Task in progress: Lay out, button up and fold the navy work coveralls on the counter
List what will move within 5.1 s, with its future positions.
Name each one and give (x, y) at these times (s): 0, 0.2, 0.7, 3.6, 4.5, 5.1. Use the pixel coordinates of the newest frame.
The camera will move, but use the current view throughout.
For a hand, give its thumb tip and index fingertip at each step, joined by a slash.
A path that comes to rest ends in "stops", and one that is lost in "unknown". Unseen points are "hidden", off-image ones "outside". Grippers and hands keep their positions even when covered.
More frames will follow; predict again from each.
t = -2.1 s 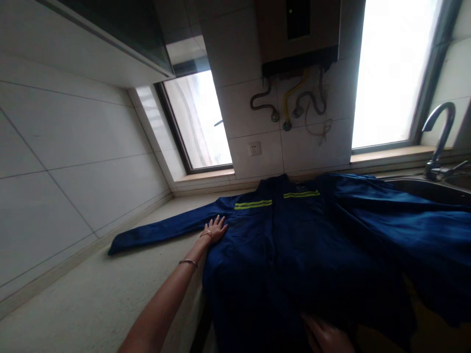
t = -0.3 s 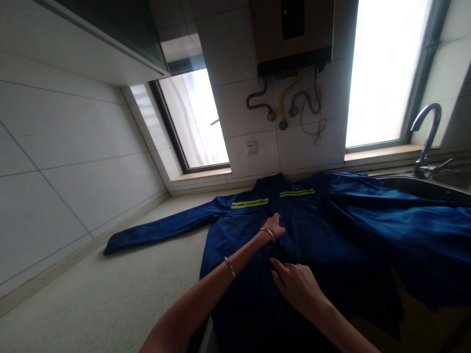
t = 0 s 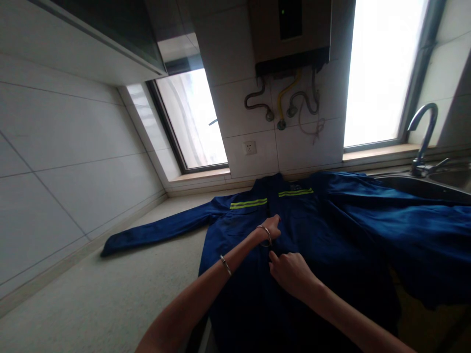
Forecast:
left hand: (275, 235)/(281, 222) (279, 234)/(285, 227) (275, 205)/(276, 199) unknown
right hand: (273, 262)/(273, 260) (273, 256)/(279, 262) (302, 288)/(288, 283) (334, 295)/(343, 288) (329, 278)/(332, 266) (355, 274)/(355, 261)

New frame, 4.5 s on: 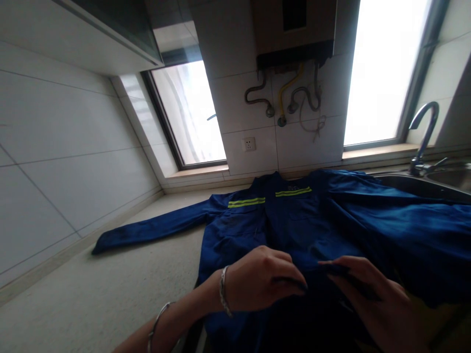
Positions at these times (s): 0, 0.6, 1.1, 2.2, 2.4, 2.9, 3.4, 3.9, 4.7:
left hand: (302, 298)/(307, 298) outside (287, 343)/(290, 335) (301, 274)/(305, 273) (304, 279)/(308, 272) (306, 281)/(309, 275) (305, 286)/(311, 278) (303, 280)/(313, 280) (310, 272)/(307, 265)
right hand: (336, 277)/(338, 265) (363, 274)/(362, 260) (364, 277)/(366, 268) (336, 289)/(324, 273) (338, 291)/(324, 275) (338, 295)/(317, 282) (330, 289)/(330, 290) (331, 282)/(331, 276) (325, 278)/(316, 263)

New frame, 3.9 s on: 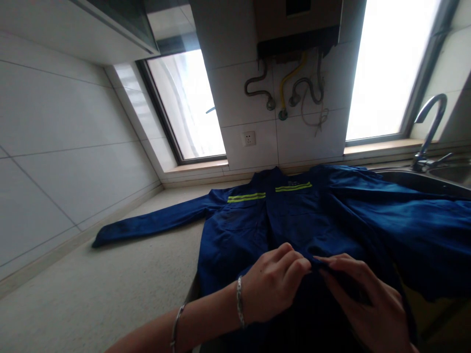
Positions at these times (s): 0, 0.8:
left hand: (302, 274)/(313, 275) (310, 267)/(307, 259)
right hand: (331, 277)/(332, 271) (325, 273)/(317, 258)

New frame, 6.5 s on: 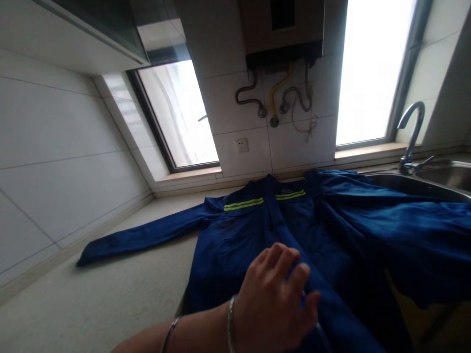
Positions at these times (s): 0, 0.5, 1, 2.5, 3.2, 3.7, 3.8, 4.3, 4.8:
left hand: (316, 292)/(309, 270) outside/(304, 303) (238, 227)/(233, 220) (220, 209)/(218, 205) (272, 254)/(267, 236) (310, 297)/(276, 255) (323, 343)/(292, 284) (277, 292)/(286, 280) (285, 302)/(292, 279)

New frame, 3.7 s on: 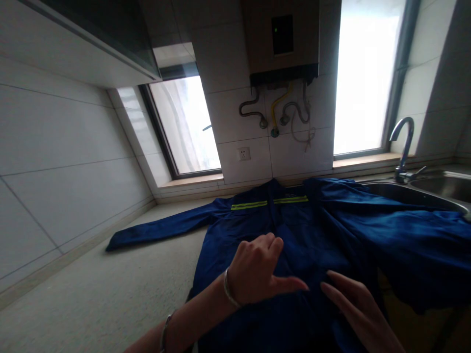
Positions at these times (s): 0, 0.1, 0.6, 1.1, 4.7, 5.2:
navy work jacket with yellow reflective stripes: (278, 253) (279, 254) (278, 255) (277, 255) (273, 246) (270, 243)
left hand: (310, 293)/(279, 258) (323, 335)/(294, 283) (281, 285)/(289, 277) (288, 295)/(294, 277) (195, 280)/(201, 268) (282, 299)/(272, 300)
right hand: (328, 291)/(327, 280) (318, 269)/(319, 271) (302, 301)/(302, 268) (307, 294)/(288, 280) (269, 201)/(270, 201) unknown

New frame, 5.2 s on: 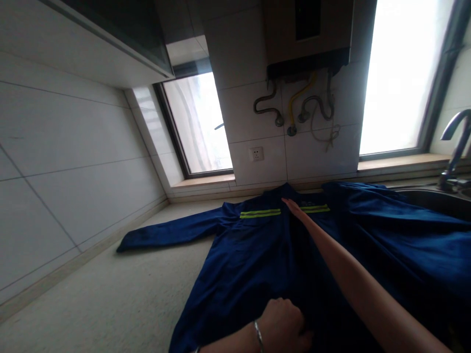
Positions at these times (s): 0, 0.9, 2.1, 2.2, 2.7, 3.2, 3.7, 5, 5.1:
left hand: (310, 340)/(297, 338) (297, 316)/(296, 310) (295, 323)/(303, 299) (296, 326)/(303, 299) (295, 324)/(303, 299) (294, 324)/(302, 300) (284, 320)/(291, 307) (298, 316)/(304, 288) unknown

